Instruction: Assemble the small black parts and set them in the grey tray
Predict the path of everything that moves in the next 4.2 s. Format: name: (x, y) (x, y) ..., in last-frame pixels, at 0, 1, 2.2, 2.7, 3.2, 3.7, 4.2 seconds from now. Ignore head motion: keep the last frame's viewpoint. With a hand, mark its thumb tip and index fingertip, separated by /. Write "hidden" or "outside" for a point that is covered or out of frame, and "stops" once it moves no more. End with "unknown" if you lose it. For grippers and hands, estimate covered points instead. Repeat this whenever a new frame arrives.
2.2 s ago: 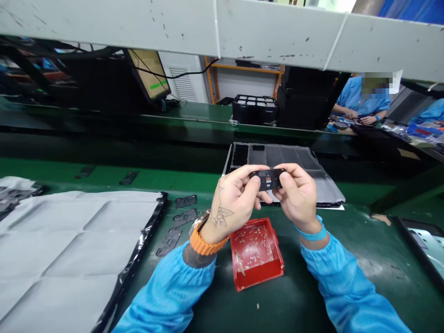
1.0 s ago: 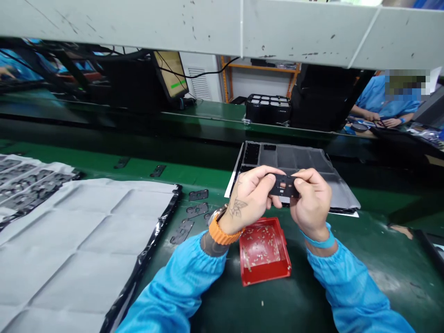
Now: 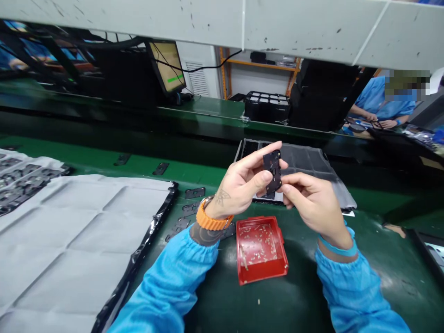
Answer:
small black plastic plate: (273, 172) (279, 179) (288, 189) (287, 190) (281, 192) (298, 183) (268, 146)
left hand: (276, 171)/(279, 143) (283, 179)/(289, 157) (293, 200)/(301, 180) (292, 198)/(303, 180) (290, 193)/(299, 176) (303, 200)/(299, 161) (266, 192)/(261, 186)
right hand: (281, 185)/(276, 187) (277, 195)/(284, 204) (291, 188)/(296, 188) (288, 189)/(298, 188) (288, 185)/(294, 188) (309, 175)/(312, 174) (266, 141)/(269, 138)

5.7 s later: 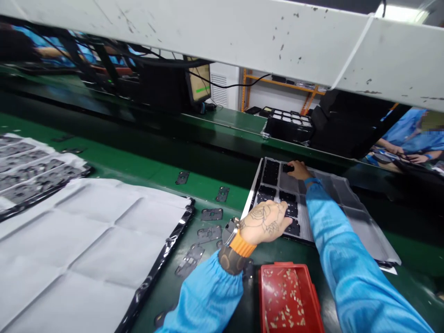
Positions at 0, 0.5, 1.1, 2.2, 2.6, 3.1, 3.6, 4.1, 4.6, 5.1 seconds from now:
small black plastic plate: (222, 194) (254, 213) (353, 274) (356, 313) (352, 304) (332, 262) (359, 299) (364, 309) (356, 303) (366, 305)
left hand: (285, 216)/(281, 209) (241, 192)/(236, 187) (333, 256)/(336, 245) (327, 282)/(352, 281) (325, 277)/(349, 275) (316, 240)/(319, 226) (333, 261)/(339, 248) (326, 262)/(339, 249) (321, 263)/(334, 254) (327, 262)/(335, 251)
right hand: (287, 170)/(289, 165) (339, 197)/(335, 189) (336, 241)/(333, 246) (342, 268)/(343, 276) (342, 268)/(341, 274) (350, 282)/(372, 305) (342, 269)/(338, 274) (341, 277)/(335, 277) (335, 279)/(329, 280) (345, 291)/(365, 316)

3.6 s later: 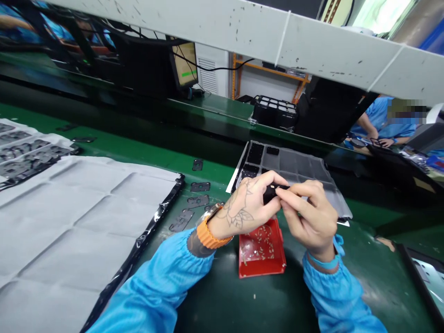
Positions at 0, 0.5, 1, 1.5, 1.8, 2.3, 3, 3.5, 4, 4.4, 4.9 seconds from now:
small black plastic plate: (273, 192) (274, 193) (274, 195) (275, 192) (282, 196) (283, 200) (291, 203) (329, 238) (309, 238) (283, 215) (263, 177)
small black plastic plate: (197, 164) (197, 164) (197, 164) (197, 164) (197, 164) (197, 164) (197, 164) (214, 218) (225, 254) (225, 277) (225, 277)
left hand: (281, 197)/(286, 189) (276, 198)/(286, 190) (273, 201)/(283, 195) (274, 195)/(280, 189) (278, 199)/(282, 198) (278, 205)/(282, 203) (298, 211)/(295, 202) (235, 174)/(230, 170) (215, 256)/(225, 244) (262, 238)/(259, 215) (264, 178)/(265, 176)
right hand: (284, 199)/(273, 194) (282, 204)/(269, 193) (278, 205)/(267, 196) (281, 208)/(286, 214) (289, 206)/(293, 204) (288, 198)/(286, 205) (302, 207)/(315, 209) (328, 223)/(348, 230) (312, 227)/(316, 224) (286, 205)/(291, 201) (280, 209)/(285, 212)

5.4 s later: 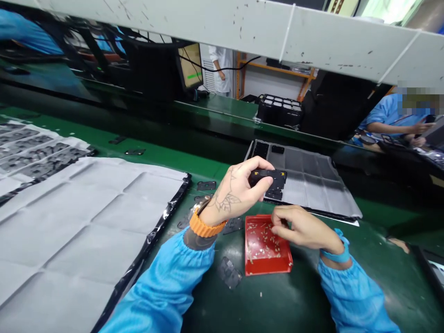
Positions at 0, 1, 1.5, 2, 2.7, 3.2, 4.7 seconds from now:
small black plastic plate: (268, 179) (289, 194) (292, 194) (293, 196) (294, 183) (290, 184) (295, 200)
left hand: (270, 178)/(271, 176) (290, 194)/(291, 190) (296, 196)/(295, 190) (289, 189)/(294, 190) (298, 187)/(290, 174) (294, 188)/(297, 164) (301, 208)/(305, 179)
right hand: (274, 229)/(281, 232) (298, 191)/(294, 187) (304, 187)/(304, 194) (301, 191)/(305, 196) (301, 184)/(302, 191) (299, 196)/(294, 198) (297, 214)/(305, 218)

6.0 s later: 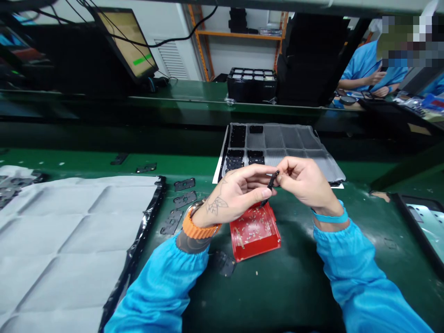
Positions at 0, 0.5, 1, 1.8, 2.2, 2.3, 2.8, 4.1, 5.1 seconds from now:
small black plastic plate: (271, 185) (257, 163) (253, 131) stops
small black plastic plate: (146, 168) (146, 168) (146, 168) (170, 150) (186, 137) (224, 137) (238, 148) (223, 167) (224, 170)
left hand: (275, 195)/(279, 173) (267, 169)/(264, 151) (247, 170)/(251, 161) (167, 152)/(163, 150) (202, 127)/(200, 133) (230, 125)/(229, 139) (245, 141)/(238, 140) (245, 168)/(254, 153) (248, 173)/(258, 167)
right hand: (273, 179)/(277, 181) (261, 166)/(264, 164) (251, 128)/(254, 125) (279, 127)/(279, 129) (281, 139)/(280, 139) (261, 145)/(264, 136) (266, 152)/(264, 145) (259, 166)/(245, 166) (260, 170)/(243, 168)

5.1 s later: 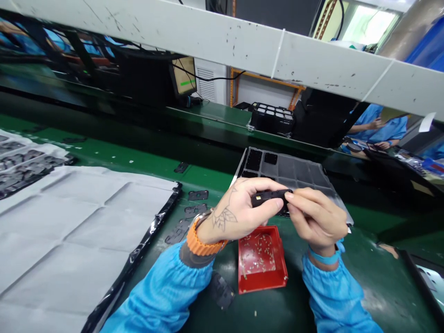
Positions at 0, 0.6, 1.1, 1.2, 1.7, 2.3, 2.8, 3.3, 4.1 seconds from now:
small black plastic plate: (271, 197) (268, 197) (260, 184) (265, 186) (275, 197) (275, 199) (275, 202) (273, 192) (285, 217)
left hand: (284, 202)/(289, 198) (281, 201)/(288, 196) (274, 188)/(275, 184) (276, 190)/(276, 184) (278, 200)/(288, 198) (277, 204)/(285, 202) (277, 208)/(286, 201) (279, 195)/(275, 198) (269, 216)/(260, 215)
right hand: (289, 201)/(281, 197) (287, 202)/(282, 203) (294, 213)/(313, 231) (286, 228)/(297, 242) (282, 207)/(271, 196) (282, 212)/(270, 200) (283, 216)/(270, 208) (301, 215)/(312, 223) (289, 215)/(293, 214)

